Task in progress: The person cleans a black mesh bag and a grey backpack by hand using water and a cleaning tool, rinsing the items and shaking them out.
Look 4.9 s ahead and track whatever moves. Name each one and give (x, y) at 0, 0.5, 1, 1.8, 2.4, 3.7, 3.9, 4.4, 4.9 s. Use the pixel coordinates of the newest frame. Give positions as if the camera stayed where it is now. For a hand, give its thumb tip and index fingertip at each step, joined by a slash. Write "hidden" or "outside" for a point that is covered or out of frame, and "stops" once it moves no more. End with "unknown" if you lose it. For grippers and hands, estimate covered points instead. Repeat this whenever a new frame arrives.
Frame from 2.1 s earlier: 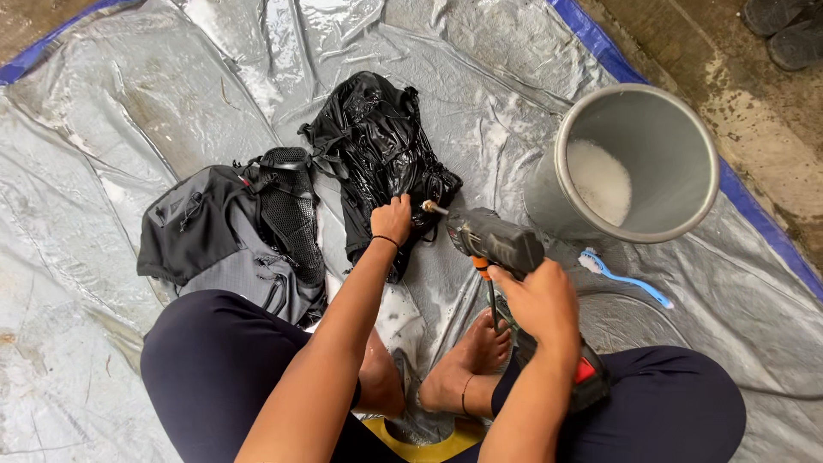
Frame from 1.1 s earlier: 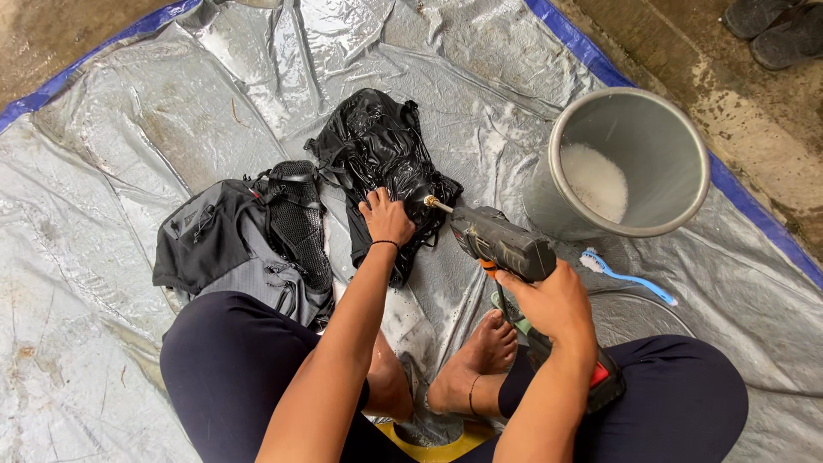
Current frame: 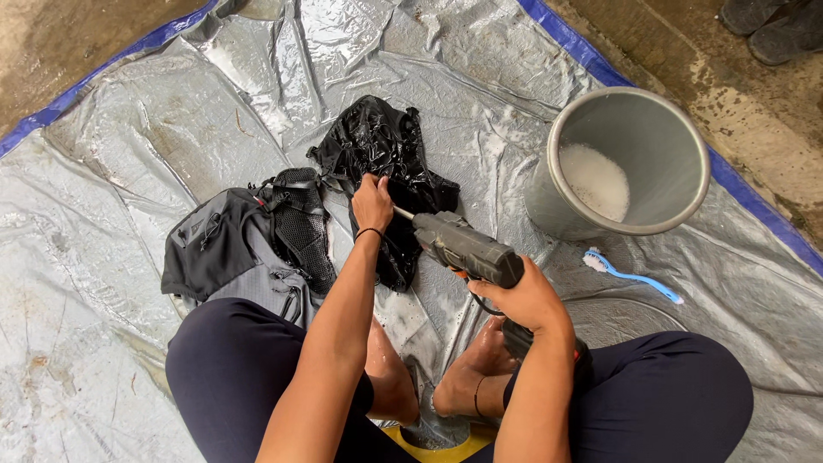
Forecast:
cordless pressure washer gun: (468, 251) (459, 233) (457, 242) (467, 242) (451, 226) (496, 248) (493, 248) (490, 245) (452, 241)
left hand: (387, 175)/(381, 182) (400, 179)/(388, 186) (388, 172)/(382, 181) (395, 161)/(394, 165) (419, 185)/(416, 185) (401, 217)/(394, 219) (395, 198)/(382, 199) (394, 183)/(397, 177) (392, 164)/(393, 175)
right hand: (464, 285)/(478, 282) (451, 264)/(459, 263) (453, 281)/(465, 279) (466, 286)/(485, 272) (436, 253)/(442, 259) (493, 288)/(501, 287) (496, 291)/(504, 289) (489, 284)/(506, 292) (453, 279)/(472, 275)

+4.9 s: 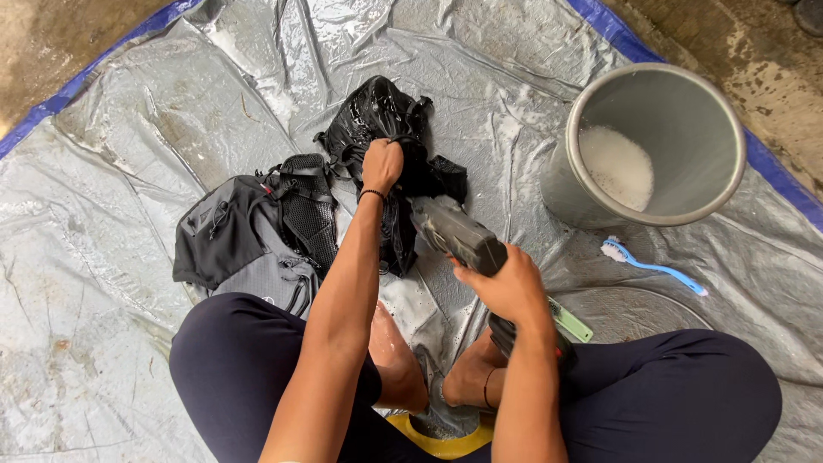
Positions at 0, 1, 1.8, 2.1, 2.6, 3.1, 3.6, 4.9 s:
black mesh bag: (390, 157) (389, 162) (396, 169) (394, 164) (402, 184) (408, 174) (398, 179) (386, 63)
cordless pressure washer gun: (459, 237) (437, 221) (484, 241) (497, 228) (475, 220) (461, 231) (470, 228) (506, 218)
left hand: (398, 154)/(398, 166) (386, 127)/(395, 125) (419, 162)/(415, 158) (432, 171)/(424, 171) (458, 163)/(441, 167) (392, 161)/(352, 146) (382, 129)/(364, 158) outside
right hand: (460, 277)/(480, 272) (434, 262)/(448, 259) (483, 281)/(505, 277) (485, 264)/(509, 269) (451, 238)/(458, 241) (451, 262)/(460, 263) (464, 262)/(472, 263) (504, 266)/(500, 264)

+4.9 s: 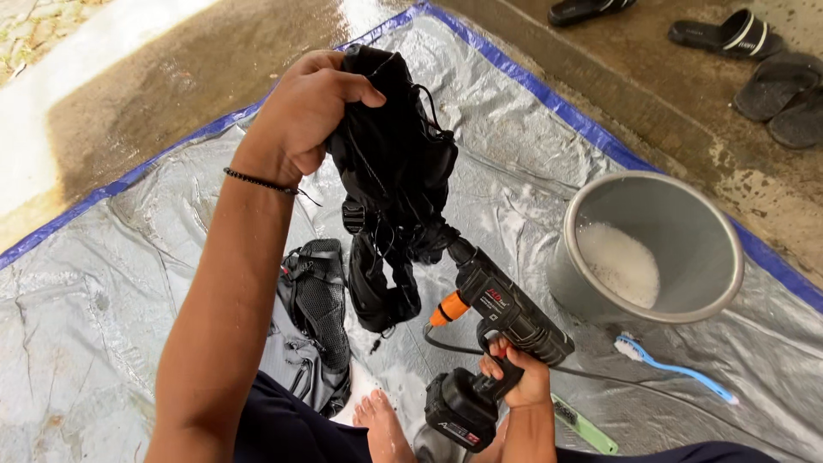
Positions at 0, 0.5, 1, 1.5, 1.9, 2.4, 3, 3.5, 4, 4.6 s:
black mesh bag: (393, 174) (386, 170) (391, 169) (393, 191) (401, 197) (401, 156) (416, 189) (403, 162) (390, 148) (409, 182)
cordless pressure washer gun: (509, 306) (543, 335) (515, 316) (541, 326) (561, 353) (580, 360) (557, 348) (526, 350) (525, 346) (565, 351)
left hand: (380, 103)/(351, 95) (377, 118)/(361, 113) (381, 122)/(373, 117) (383, 107)/(363, 108) (365, 70)/(367, 94) (388, 94)/(399, 111) (385, 116)/(394, 108) (381, 99)/(382, 92) (384, 71)/(377, 104) (418, 93)/(421, 126)
right hand: (509, 355)/(506, 353) (546, 392)/(587, 375) (517, 372)/(541, 375) (534, 376)/(570, 403) (558, 405)/(582, 420) (568, 431)/(564, 421) (548, 413)/(566, 417) (522, 411)/(558, 421) (520, 409)/(551, 415) (540, 415)/(546, 410)

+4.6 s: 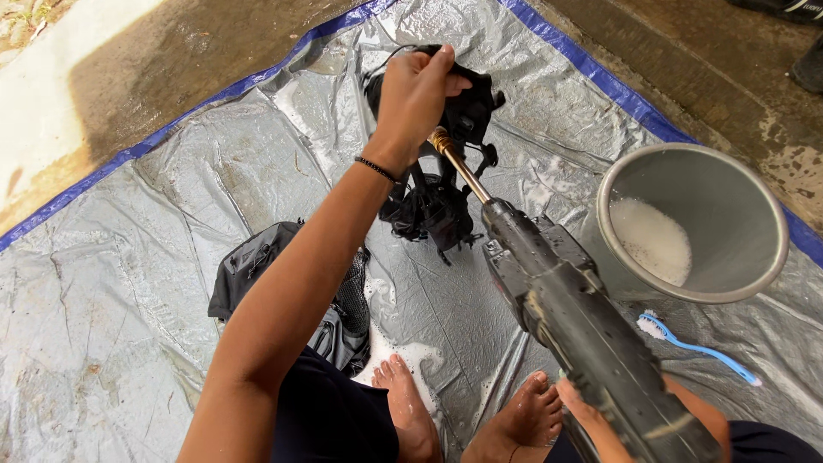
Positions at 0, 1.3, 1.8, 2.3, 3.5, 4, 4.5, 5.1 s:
black mesh bag: (437, 148) (406, 211) (435, 223) (443, 221) (466, 220) (474, 207) (472, 233) (490, 215)
cordless pressure washer gun: (585, 328) (611, 375) (551, 339) (514, 295) (462, 393) (466, 395) (464, 410) (476, 402)
left hand: (452, 52)/(453, 88) (436, 190)/(439, 188) (473, 189)/(472, 197) (477, 164)/(456, 170) (460, 149)/(457, 154) (451, 149)/(450, 146) (434, 218)/(443, 214) (441, 140)/(456, 145)
right hand: (556, 388)/(561, 384) (546, 387)/(541, 404) (554, 390)/(583, 386) (483, 339)/(545, 279) (518, 378)/(543, 391) (509, 409)/(512, 391) (556, 373)/(568, 388) (542, 366)/(559, 382)

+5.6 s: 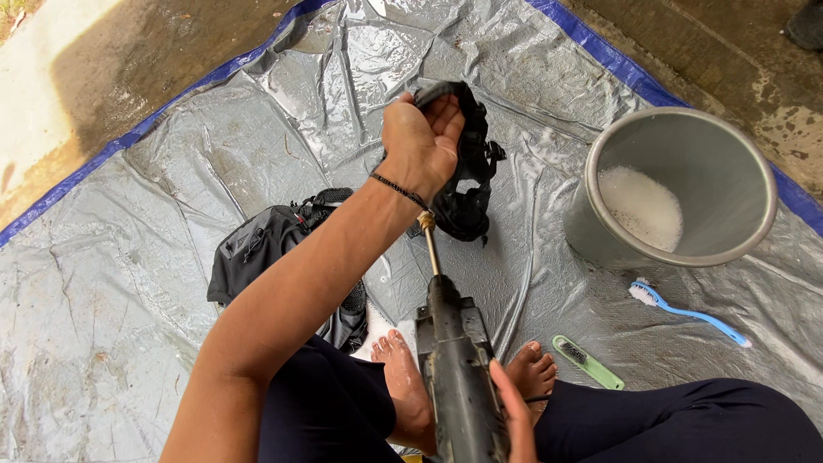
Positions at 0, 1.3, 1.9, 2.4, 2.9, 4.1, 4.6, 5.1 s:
black mesh bag: (465, 167) (458, 164) (459, 181) (462, 180) (463, 178) (466, 176) (460, 185) (457, 193)
cordless pressure washer gun: (460, 376) (475, 379) (486, 375) (464, 299) (465, 248) (462, 247) (456, 258) (457, 274)
left hand: (413, 107)/(436, 95) (411, 97)/(430, 87) (423, 123)/(427, 106) (432, 119)/(440, 110) (436, 117)/(448, 113) (436, 106)/(448, 98) (431, 105)/(441, 95) (434, 122)/(437, 104)
right hand: (493, 407)/(492, 373) (519, 415)/(511, 384) (524, 380)/(532, 364) (448, 358)/(492, 278) (459, 284)/(480, 227) (451, 279)/(478, 234) (450, 292)/(469, 250) (452, 308)/(466, 259)

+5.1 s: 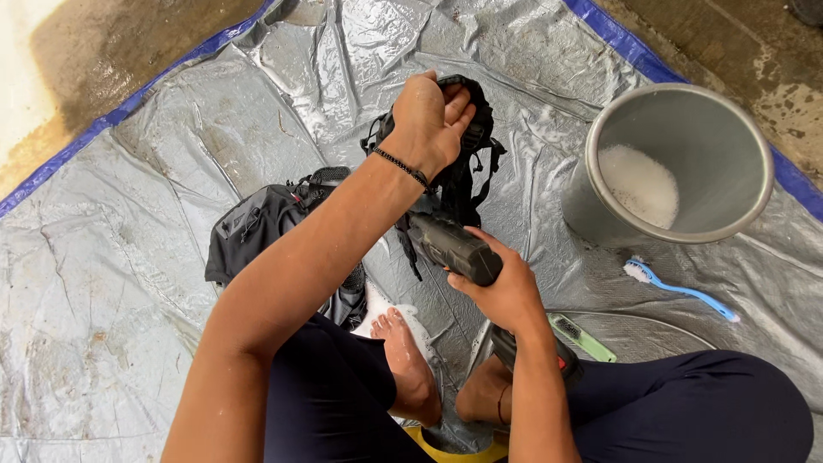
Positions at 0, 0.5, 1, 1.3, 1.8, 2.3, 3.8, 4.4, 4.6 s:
black mesh bag: (457, 167) (444, 183) (433, 177) (430, 173) (406, 178) (411, 174) (387, 157) (403, 160) (402, 195)
cordless pressure washer gun: (457, 250) (469, 263) (491, 240) (501, 241) (525, 278) (503, 265) (550, 289) (546, 284) (538, 286)
left hand: (434, 94)/(436, 75) (421, 96)/(425, 79) (413, 89)/(419, 77) (410, 87)/(411, 70) (397, 80)/(404, 85) (389, 89)/(391, 80) (372, 119)/(412, 96) (409, 79)/(430, 30) (373, 136)/(391, 125)
right hand: (452, 283)/(466, 234) (469, 300)/(474, 247) (485, 284)/(507, 223) (490, 287)/(520, 224) (515, 341)/(551, 254) (495, 325)/(524, 244) (544, 354)/(577, 265) (542, 342)/(566, 259) (538, 346)/(558, 263)

